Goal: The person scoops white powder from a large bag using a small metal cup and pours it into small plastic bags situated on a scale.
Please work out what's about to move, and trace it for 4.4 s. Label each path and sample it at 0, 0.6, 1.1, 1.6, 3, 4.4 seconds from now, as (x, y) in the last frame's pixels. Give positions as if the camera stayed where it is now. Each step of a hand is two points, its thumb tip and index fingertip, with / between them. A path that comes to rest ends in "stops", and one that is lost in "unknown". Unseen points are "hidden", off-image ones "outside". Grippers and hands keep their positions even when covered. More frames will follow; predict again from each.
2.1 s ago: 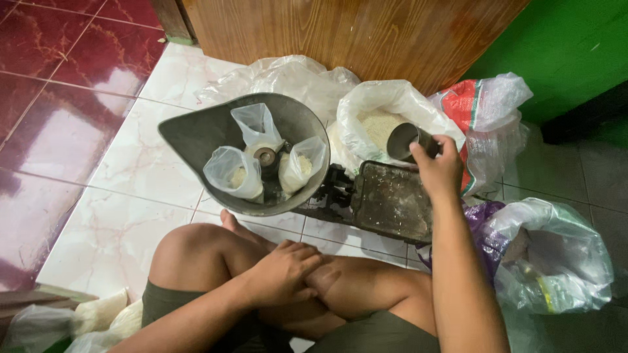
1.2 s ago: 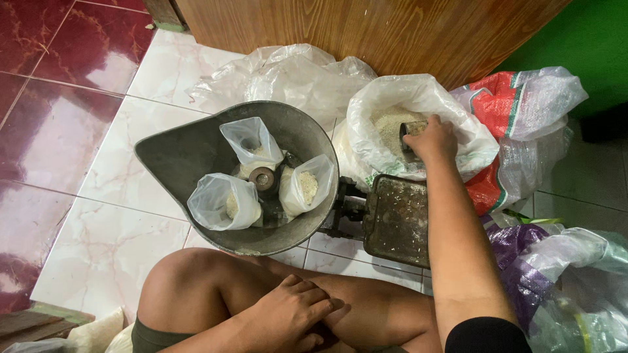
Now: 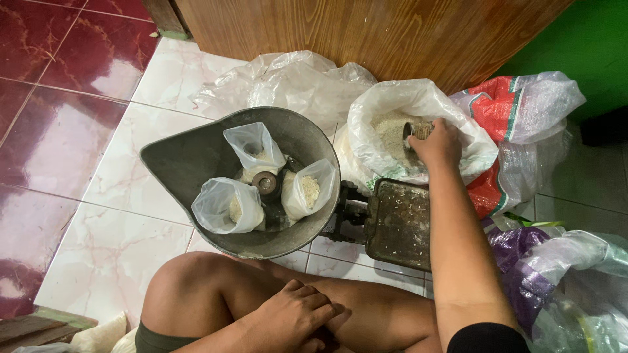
small metal cup: (418, 135) (420, 130) (412, 220) (331, 302) outside (182, 158)
left hand: (317, 345)/(342, 309) (315, 343)/(342, 308) (334, 340)/(347, 285) (330, 331)/(328, 271) outside/(202, 331) (194, 184)/(142, 129)
right hand: (409, 137)/(434, 125) (433, 125)/(435, 128) (447, 215)/(424, 198) (361, 298)/(336, 282) outside/(333, 319) (345, 296)/(344, 276)

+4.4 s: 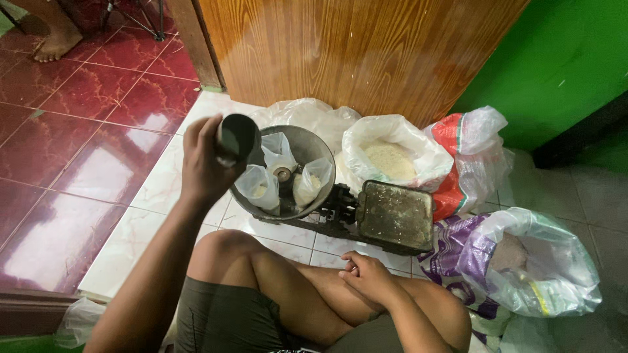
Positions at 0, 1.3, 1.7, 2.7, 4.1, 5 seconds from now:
small metal cup: (235, 138) (264, 133) (264, 133) (267, 134) (265, 134) (236, 168)
left hand: (239, 159)/(219, 116) (255, 135)/(270, 111) (254, 135)/(272, 115) (261, 133)/(274, 116) (259, 133)/(272, 117) (235, 184)/(225, 144)

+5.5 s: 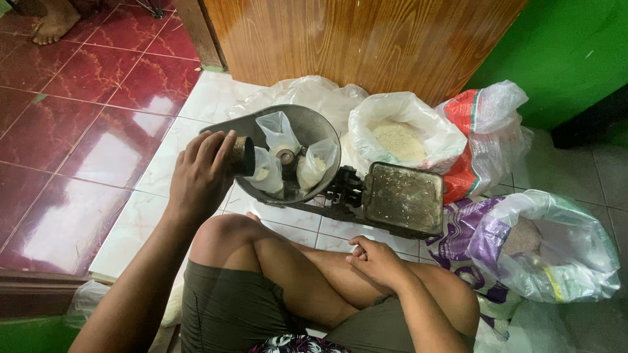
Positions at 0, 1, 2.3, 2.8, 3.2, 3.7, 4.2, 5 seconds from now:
left hand: (226, 173)/(234, 131) (230, 169)/(241, 137) (232, 169)/(244, 137) (232, 169)/(244, 138) (232, 169)/(245, 138) (233, 166)/(244, 138) stops

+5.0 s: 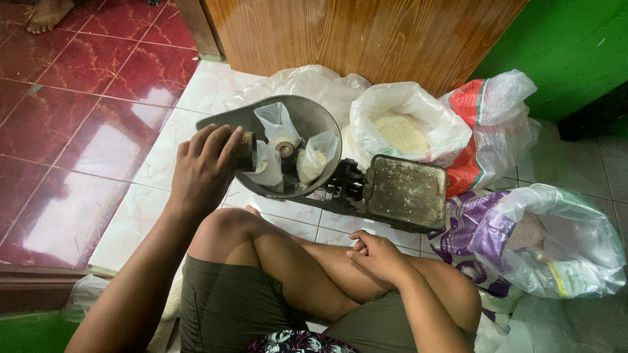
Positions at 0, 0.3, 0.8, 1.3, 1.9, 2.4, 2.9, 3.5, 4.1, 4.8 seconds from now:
small metal cup: (240, 151) (240, 151) (238, 149) (241, 150) (230, 141) (306, 125) (321, 132) (324, 134) (311, 124) (257, 102)
left hand: (229, 162)/(240, 127) (229, 163)/(239, 129) (226, 161)/(233, 121) (228, 165)/(239, 128) (239, 168)/(204, 110) (292, 149)/(308, 95) (315, 133)/(334, 112) (319, 133)/(335, 120) (298, 150)/(310, 89) (249, 125)/(258, 73)

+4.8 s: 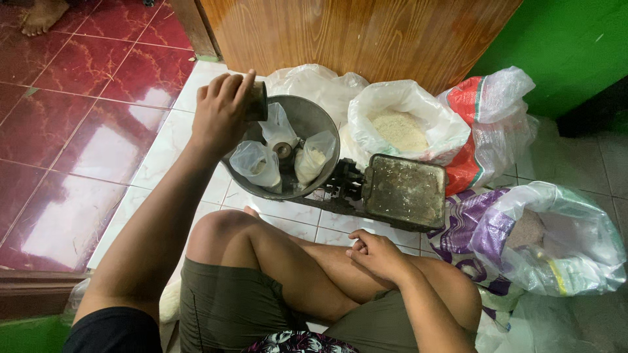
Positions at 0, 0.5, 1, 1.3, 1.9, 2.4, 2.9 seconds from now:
small metal cup: (252, 101) (268, 107) (274, 103) (343, 232) (392, 189) (407, 131) (391, 131)
left hand: (245, 125)/(253, 71) (262, 106)/(280, 89) (272, 134)/(259, 67) (330, 259)/(341, 195) (335, 259)/(342, 205) (318, 259)/(331, 220) (316, 271)/(332, 232)
right hand: (350, 253)/(349, 239) (350, 253)/(349, 238) (350, 254)/(349, 238) (369, 241)/(353, 219) (414, 189)/(414, 170) (400, 130)/(419, 121) (383, 136)/(394, 122)

